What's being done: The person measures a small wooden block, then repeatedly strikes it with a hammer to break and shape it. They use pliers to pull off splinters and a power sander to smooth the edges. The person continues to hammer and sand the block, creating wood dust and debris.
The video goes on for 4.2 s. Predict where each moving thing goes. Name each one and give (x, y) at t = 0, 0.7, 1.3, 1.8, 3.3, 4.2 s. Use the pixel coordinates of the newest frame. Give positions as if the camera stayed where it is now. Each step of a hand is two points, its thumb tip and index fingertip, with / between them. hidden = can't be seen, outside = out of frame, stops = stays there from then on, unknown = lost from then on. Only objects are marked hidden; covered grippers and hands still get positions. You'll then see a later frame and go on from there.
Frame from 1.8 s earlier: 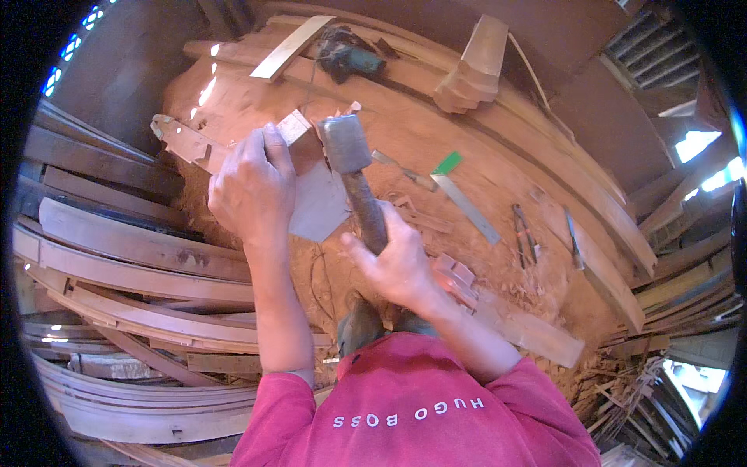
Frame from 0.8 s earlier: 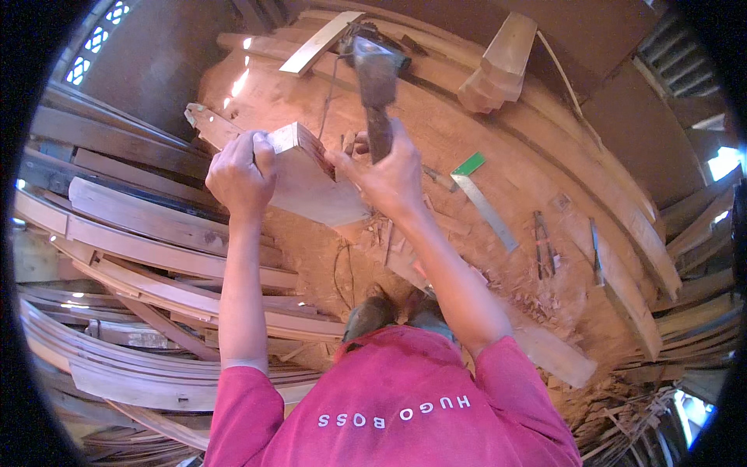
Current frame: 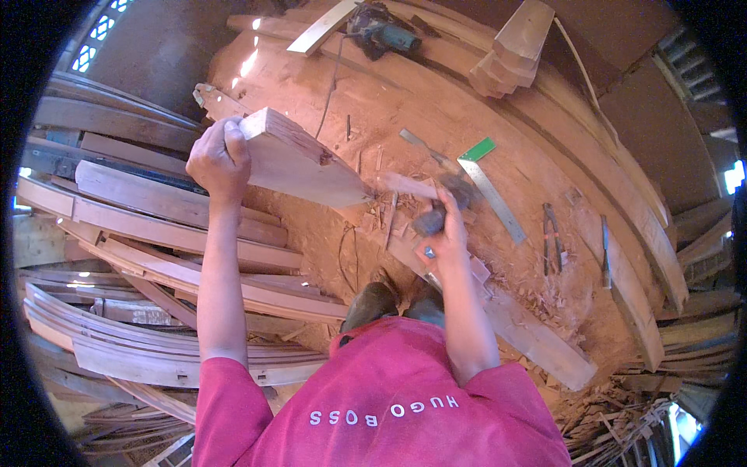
large tapered wooden block: (298, 161) (301, 151) (281, 140) (312, 159) (364, 173) (360, 169)
hatchet-style hammer: (444, 204) (703, 382) (523, 228) (518, 231) stops
pliers with orange bands: (551, 238) (551, 238) (551, 238) (551, 238) (552, 234) (397, 207)
left hand: (231, 123)/(239, 121) (254, 83)/(250, 89) (253, 120)/(225, 99) (285, 213)/(266, 215) (373, 255)/(355, 225) (376, 254)/(354, 221)
right hand: (441, 193)/(439, 196) (685, 361)/(685, 375) (521, 254)/(535, 245) (412, 195)/(406, 169) (544, 253)/(558, 241) (418, 238)/(424, 228)

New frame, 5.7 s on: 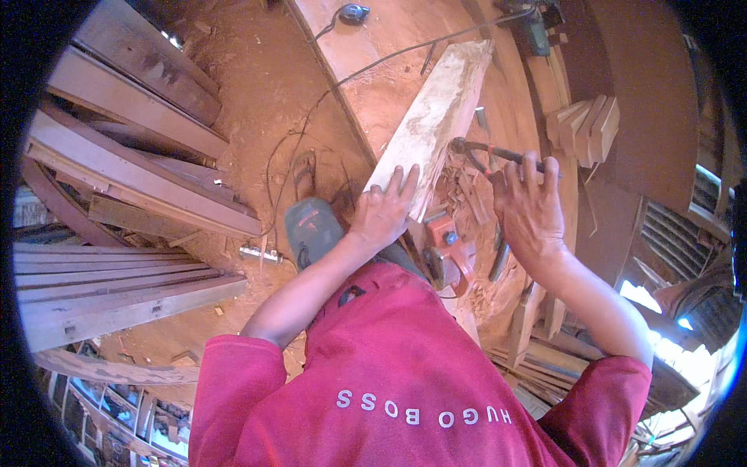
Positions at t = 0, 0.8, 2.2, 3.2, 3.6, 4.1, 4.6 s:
large tapered wooden block: (432, 126) (474, 133) (527, 60) (514, 67) (521, 63) (526, 68) (530, 72)
pliers with orange bands: (490, 155) (524, 164) (476, 109) (520, 123) (474, 114) (523, 119) (528, 123)
left hand: (402, 207)/(414, 167) (429, 174)/(485, 158) (509, 71)/(508, 33) (495, 89)/(501, 54) (498, 66)/(501, 29) (504, 63)/(507, 28) (517, 71)/(508, 36)
right hand: (506, 193)/(508, 173) (570, 205)/(567, 193) (490, 125)/(500, 105) (559, 146)/(560, 130) (474, 129)/(485, 112) (533, 159)/(537, 138) (543, 164)/(544, 137)

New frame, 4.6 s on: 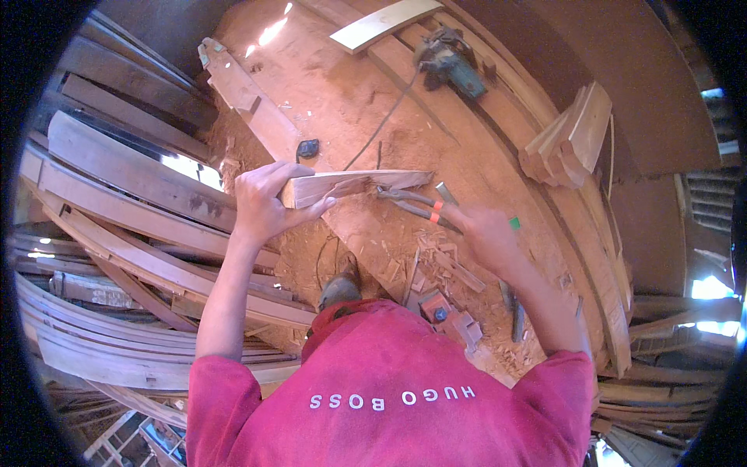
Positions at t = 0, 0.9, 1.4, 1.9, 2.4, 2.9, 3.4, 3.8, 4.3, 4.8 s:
large tapered wooden block: (348, 186) (360, 205) (359, 206) (385, 202) (346, 212) (361, 247) (341, 247) (348, 247) (328, 229) (329, 226)
hatchet-style hammer: (515, 313) (515, 313) (515, 313) (515, 313) (515, 313) (525, 296) (527, 306) (478, 368) (397, 286) (388, 292)
pliers with orange bands: (420, 204) (412, 224) (426, 232) (553, 386) (520, 341) (574, 306) stops
left hand: (330, 197)/(308, 178) (322, 230)/(306, 207) (324, 231)/(306, 208) (333, 209)/(326, 176) (266, 173)/(248, 119) (328, 225)/(307, 174) (315, 243)/(297, 187) (325, 241)/(300, 205) (313, 216)/(288, 180) (317, 209)/(291, 172)
right hand: (455, 234)/(443, 209) (449, 250)/(442, 240) (453, 266)/(453, 250) (546, 385)/(550, 382) (515, 353)/(517, 354) (509, 314)/(524, 302) (506, 310)/(520, 298) (446, 327)/(461, 307) (391, 287)/(399, 273) (402, 279)/(411, 261)

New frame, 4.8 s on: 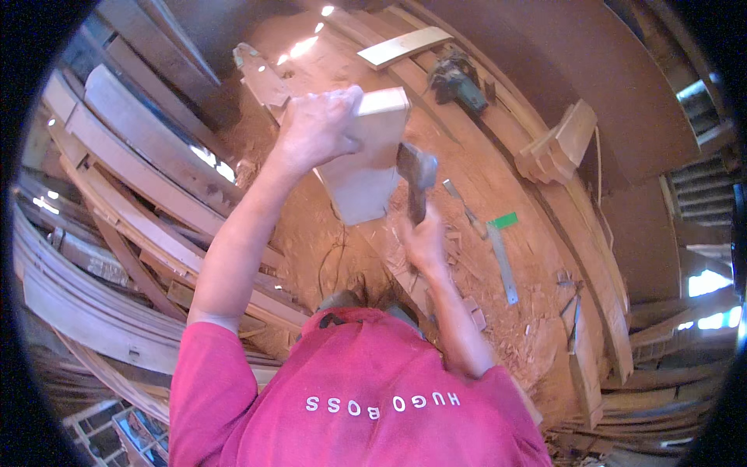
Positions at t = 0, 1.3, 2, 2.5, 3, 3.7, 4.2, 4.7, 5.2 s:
large tapered wooden block: (364, 154) (367, 153) (360, 173) (320, 191) (297, 194) (339, 186) (351, 189) (365, 226) (350, 234)
hatchet-style hammer: (417, 179) (444, 219) (472, 226) (472, 226) (472, 226) (472, 226) (448, 225) (441, 224) (437, 224)
long split-off wood strip: hidden hidden (403, 185) (446, 229) (606, 377) hidden hidden hidden hidden
left hand: (356, 141)/(343, 106) (343, 150)/(335, 111) (329, 173)/(317, 135) (268, 184)/(254, 149) (241, 188)/(230, 155) (304, 189)/(293, 153) (312, 191)/(303, 157) (324, 236)/(325, 210) (300, 246)/(301, 219)
right hand: (420, 204)/(427, 192) (445, 241)/(455, 232) (398, 191)/(404, 175) (485, 248)/(479, 244) (592, 390)/(592, 381) (469, 251)/(486, 236) (455, 248)/(456, 240) (444, 252)/(453, 241) (442, 255)/(453, 243)

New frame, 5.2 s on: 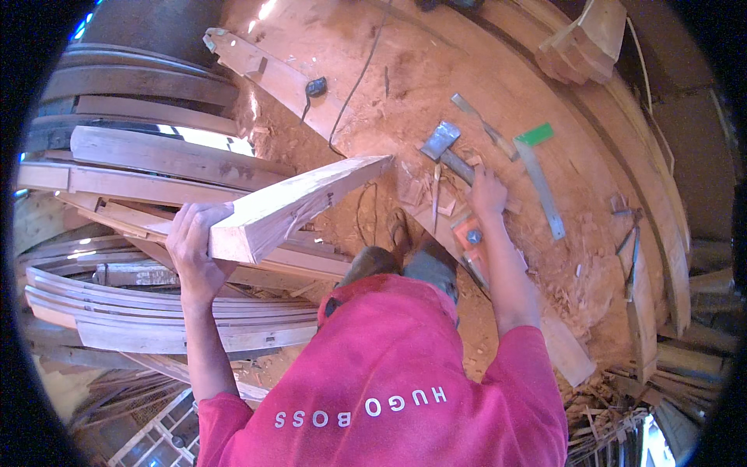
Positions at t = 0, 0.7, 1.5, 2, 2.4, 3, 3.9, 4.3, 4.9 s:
large tapered wooden block: (298, 204) (290, 233) (272, 128) (302, 102) (302, 81) (296, 53) (228, 45) (221, 43) (228, 46)
hatchet-style hammer: (451, 153) (476, 151) stops
small square wood piece: (249, 61) (249, 61) (249, 61) (249, 61) (257, 63) (285, 21) (305, 6) stops
left hand: (243, 235)/(227, 211) (228, 268)/(231, 255) (212, 148)/(206, 145) (245, 127)/(245, 126) (268, 70)/(259, 63) (279, 20)/(275, 21) (222, 173)/(226, 181) (226, 161)/(232, 167) (255, 161)/(265, 165)
right hand: (470, 187)/(481, 172) (440, 190)/(446, 158) (324, 142)/(324, 121) (350, 138)/(359, 125) (323, 125)/(339, 112) (295, 105)/(313, 102) (240, 54)/(248, 48) (234, 52)/(240, 42) (257, 69)/(262, 63)

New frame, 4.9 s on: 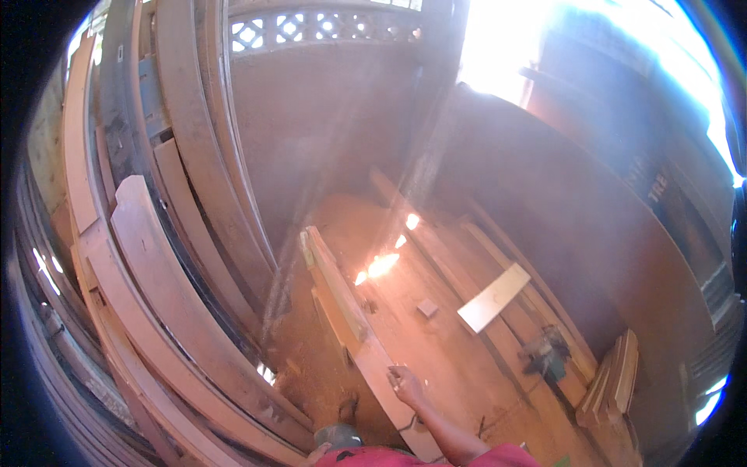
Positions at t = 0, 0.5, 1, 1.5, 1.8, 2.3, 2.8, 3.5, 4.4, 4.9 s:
left hand: (324, 438)/(327, 441) (325, 453)/(321, 456) outside outside outside unknown
right hand: (389, 374)/(393, 368) outside outside outside outside outside outside outside outside outside

